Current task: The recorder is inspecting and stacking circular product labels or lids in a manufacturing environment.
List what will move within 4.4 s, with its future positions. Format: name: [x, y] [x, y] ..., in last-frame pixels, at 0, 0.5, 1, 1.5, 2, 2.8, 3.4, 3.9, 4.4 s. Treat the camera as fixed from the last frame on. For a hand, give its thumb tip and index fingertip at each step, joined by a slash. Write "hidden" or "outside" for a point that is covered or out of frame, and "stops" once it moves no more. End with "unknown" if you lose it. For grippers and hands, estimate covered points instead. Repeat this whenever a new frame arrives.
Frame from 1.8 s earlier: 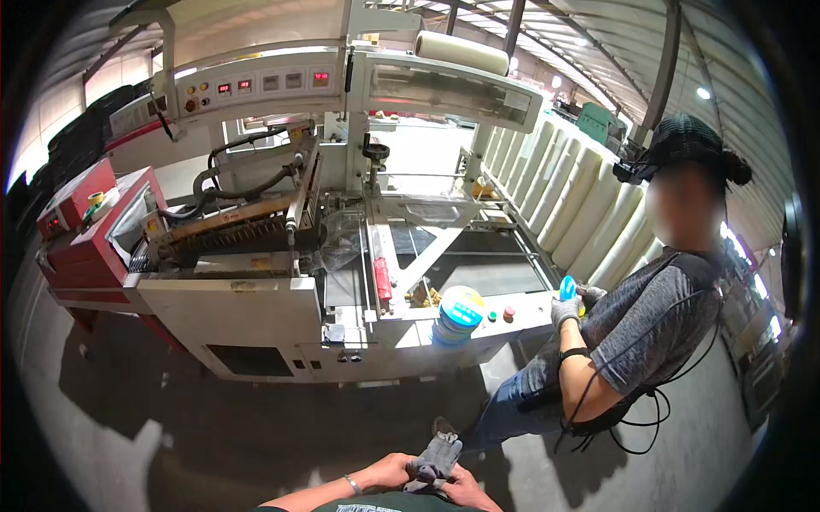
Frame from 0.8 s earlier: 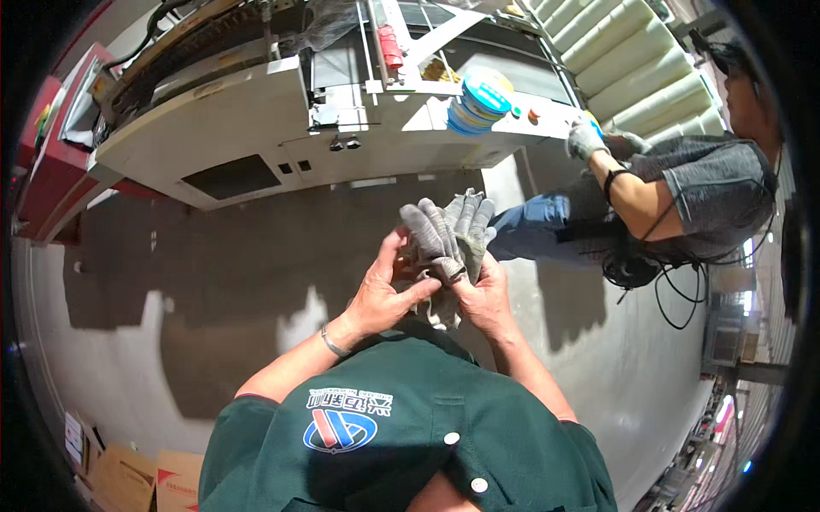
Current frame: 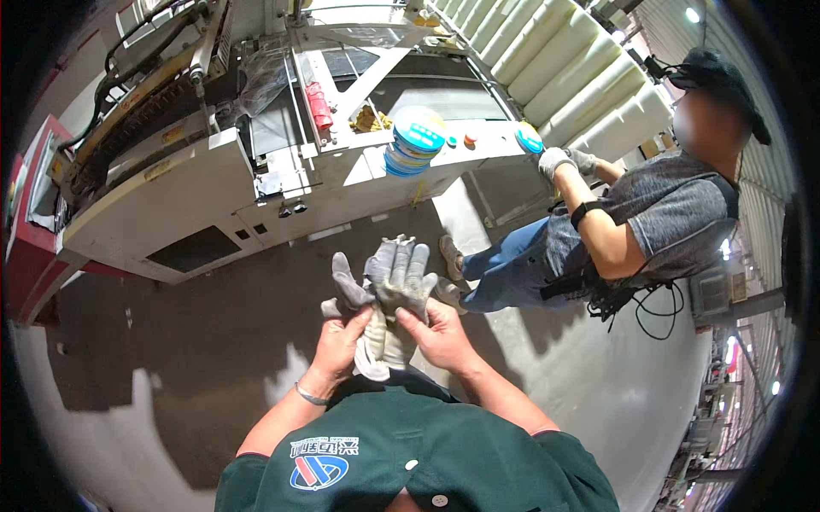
grey work gloves: [388, 297] [393, 253] [271, 221] [225, 152] [281, 161] stops
stack of round colorful labels: [419, 131] [419, 131] [419, 131] [419, 131] [419, 131] [417, 125] [419, 122] [430, 100] [439, 115]
left hand: [357, 308]/[367, 300] [376, 260]/[388, 248] [270, 234]/[264, 211] [208, 145]/[207, 138] [274, 144]/[270, 136] [282, 118]/[278, 104] [321, 96]/[333, 81] [370, 98]/[381, 87] [436, 78]/[426, 76]
right hand: [395, 318]/[389, 302] [413, 258]/[400, 242] [274, 237]/[274, 216] [234, 185]/[244, 168] [371, 141]/[373, 135] [428, 129]/[419, 99] [425, 125]/[418, 101] [442, 100]/[437, 74] [471, 106]/[470, 100]

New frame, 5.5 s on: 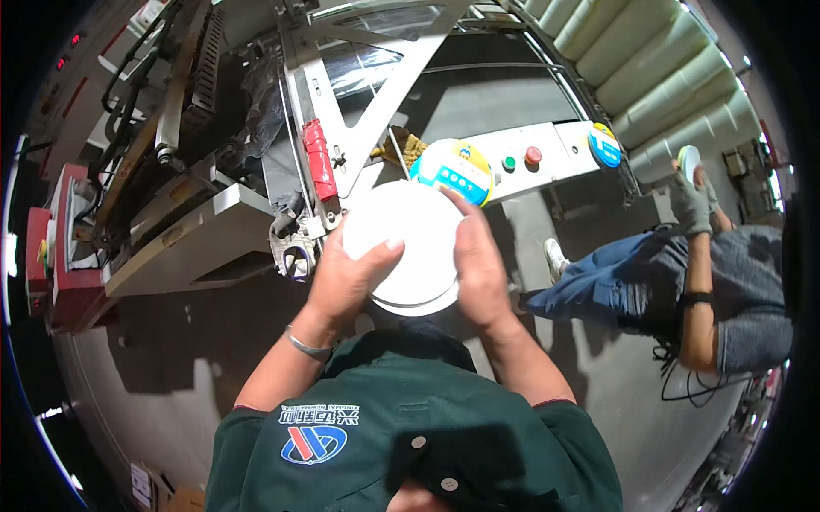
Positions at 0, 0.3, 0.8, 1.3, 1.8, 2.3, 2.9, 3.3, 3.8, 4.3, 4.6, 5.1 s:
stack of round colorful labels: [405, 246] [344, 298] [289, 347] [280, 360] [274, 360] [255, 375] [257, 344] [264, 335] [237, 356] [252, 348] [260, 345] [258, 354]
left hand: [384, 235]/[376, 201] [331, 282]/[333, 249] [269, 336]/[282, 288] [280, 325]/[288, 311] [282, 339]/[279, 327] [254, 348]/[254, 337] [258, 319]/[264, 299] [266, 307]/[271, 289] [254, 344]/[254, 318] [258, 325]/[253, 284] [266, 322]/[259, 271] [256, 328]/[248, 268]
right hand: [463, 221]/[441, 195] [366, 336]/[393, 260] [314, 346]/[328, 336] [308, 333]/[314, 317] [313, 327]/[309, 323] [299, 328]/[292, 333] [290, 298]/[293, 309] [299, 289]/[300, 307] [276, 309]/[282, 328] [298, 288]/[287, 302] [306, 284]/[297, 301] [307, 290]/[290, 303]

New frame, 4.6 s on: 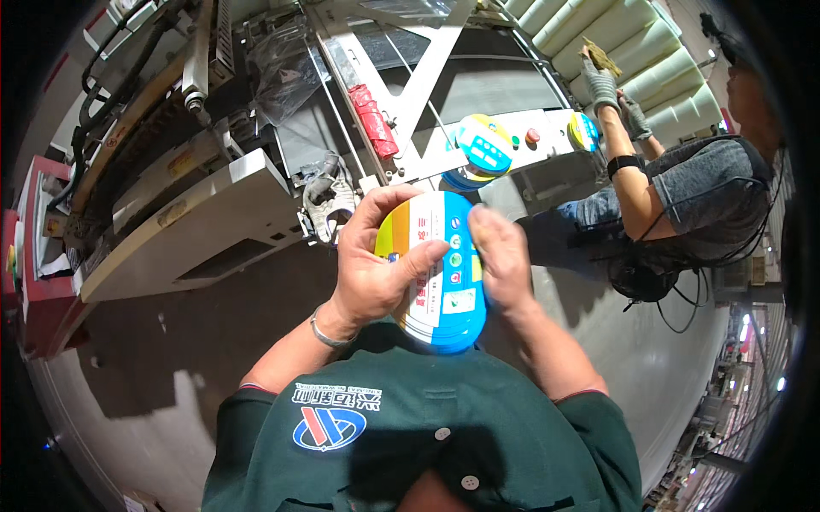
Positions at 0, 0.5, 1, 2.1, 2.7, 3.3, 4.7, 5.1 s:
stack of round colorful labels: [433, 270] [439, 276] [443, 250] [420, 245] [451, 264] [459, 250] [458, 284] [463, 285]
left hand: [436, 244]/[415, 194] [445, 244]/[420, 184] [446, 239]/[419, 178] [413, 231]/[379, 157] [450, 225]/[419, 152] [453, 213]/[420, 145] [454, 246]/[429, 169] [460, 232]/[436, 160]
right hand: [462, 208]/[444, 229] [464, 213]/[438, 231] [493, 205]/[478, 223] [469, 196]/[460, 223] [477, 191]/[444, 204] [479, 186]/[456, 207] [484, 216]/[442, 214] [490, 226]/[445, 212]

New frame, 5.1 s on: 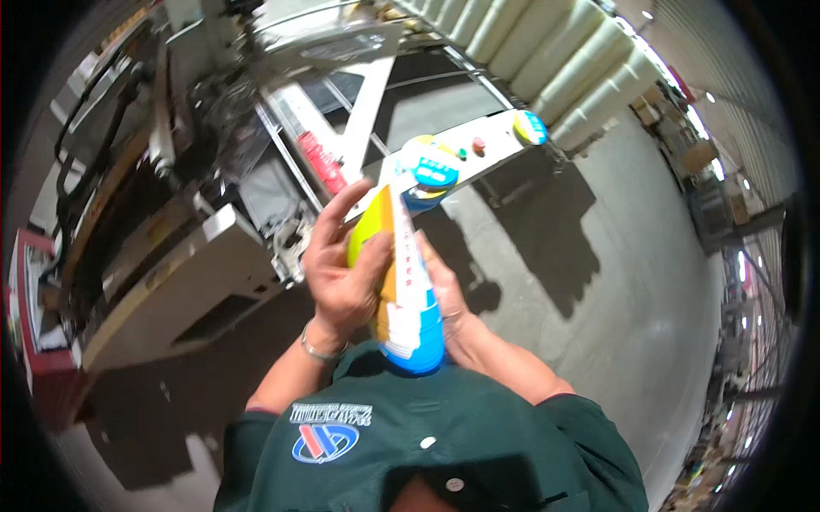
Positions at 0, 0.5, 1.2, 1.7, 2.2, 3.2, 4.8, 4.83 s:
stack of round colorful labels: [400, 282] [446, 256] [566, 167] [582, 119] [564, 119] [564, 125] [554, 145] [551, 149]
left hand: [374, 234]/[345, 182] [413, 229]/[384, 173] [555, 146]/[539, 117] [570, 112]/[555, 98] [556, 104]/[540, 96] [553, 120]/[541, 115] [534, 126]/[530, 128] [533, 127]/[529, 130]
right hand: [414, 227]/[374, 226] [455, 225]/[422, 231] [549, 150]/[531, 153] [577, 127]/[563, 127] [559, 123]/[540, 120] [564, 130]/[551, 138] [551, 138]/[536, 148] [548, 142]/[533, 151]

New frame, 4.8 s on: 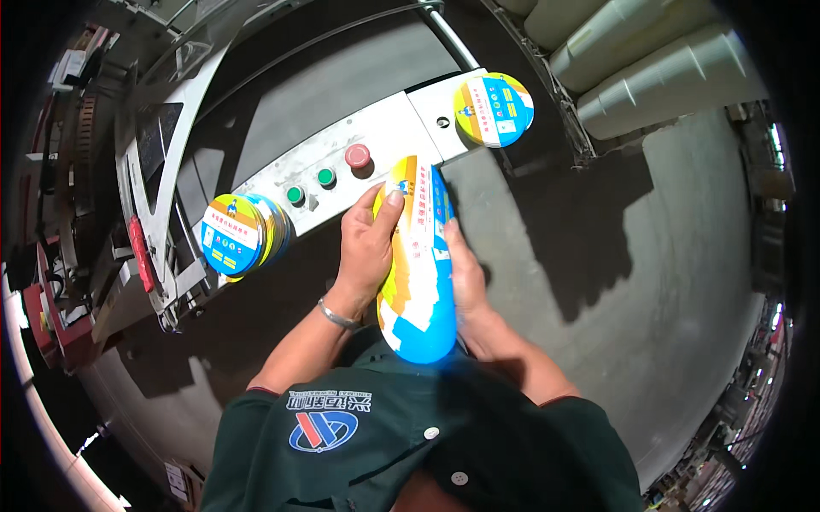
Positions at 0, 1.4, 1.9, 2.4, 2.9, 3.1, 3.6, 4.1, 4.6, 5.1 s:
stack of round colorful labels: [415, 259] [361, 252] [452, 252] [457, 169] [415, 129] [415, 132] stops
stack of round colorful labels: [236, 234] [236, 234] [236, 234] [236, 234] [236, 234] [236, 234] [236, 234] [236, 234] [239, 234] [254, 225]
left hand: [391, 193]/[405, 182] [287, 205]/[316, 196] [432, 225]/[436, 206] [441, 156]/[415, 117] [398, 133]/[376, 109] [398, 139]/[376, 112] [348, 176]/[342, 134] [217, 303]/[205, 299] [204, 299]/[205, 295] [194, 319]/[197, 315]
right hand: [451, 215]/[414, 225] [363, 250]/[343, 244] [520, 176]/[497, 156] [516, 118]/[531, 89] [489, 93]/[514, 70] [491, 92]/[510, 70] [479, 101]/[493, 76] [234, 236]/[226, 175] [205, 275]/[199, 212] [199, 253]/[216, 213]

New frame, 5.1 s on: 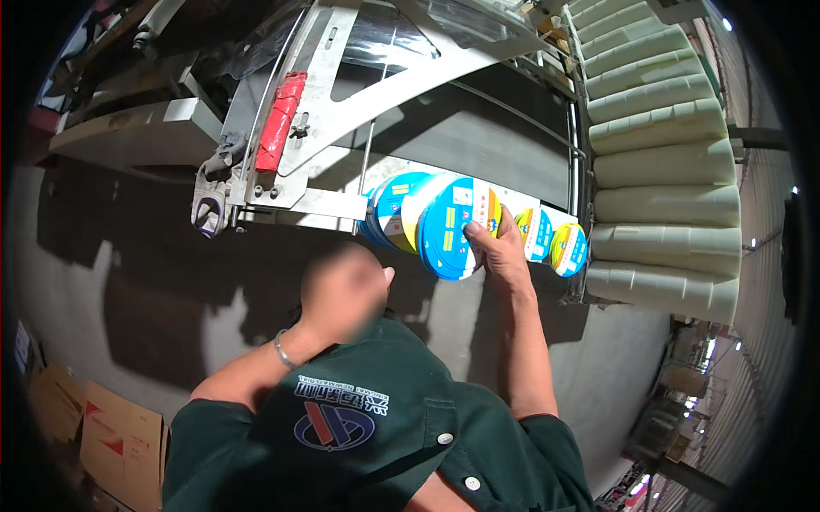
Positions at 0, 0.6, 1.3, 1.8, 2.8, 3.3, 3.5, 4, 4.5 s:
stack of round colorful labels: [455, 227] [447, 279] [408, 324] [413, 285] [438, 316] [434, 295] [442, 301] [452, 255] [458, 280]
left hand: [382, 272]/[372, 266] [442, 290]/[434, 233] [398, 326]/[400, 290] [403, 267]/[405, 250] [455, 345]/[439, 296] [452, 301]/[440, 272] [466, 306]/[457, 277] [471, 219]/[464, 212] [476, 243]/[473, 229]
right hand: [459, 226]/[470, 202] [487, 269]/[488, 234] [441, 324]/[440, 305] [456, 272]/[442, 268] [497, 291]/[475, 292] [498, 278]/[475, 287] [500, 265]/[463, 258] [503, 220]/[476, 214] [502, 239]/[477, 233]

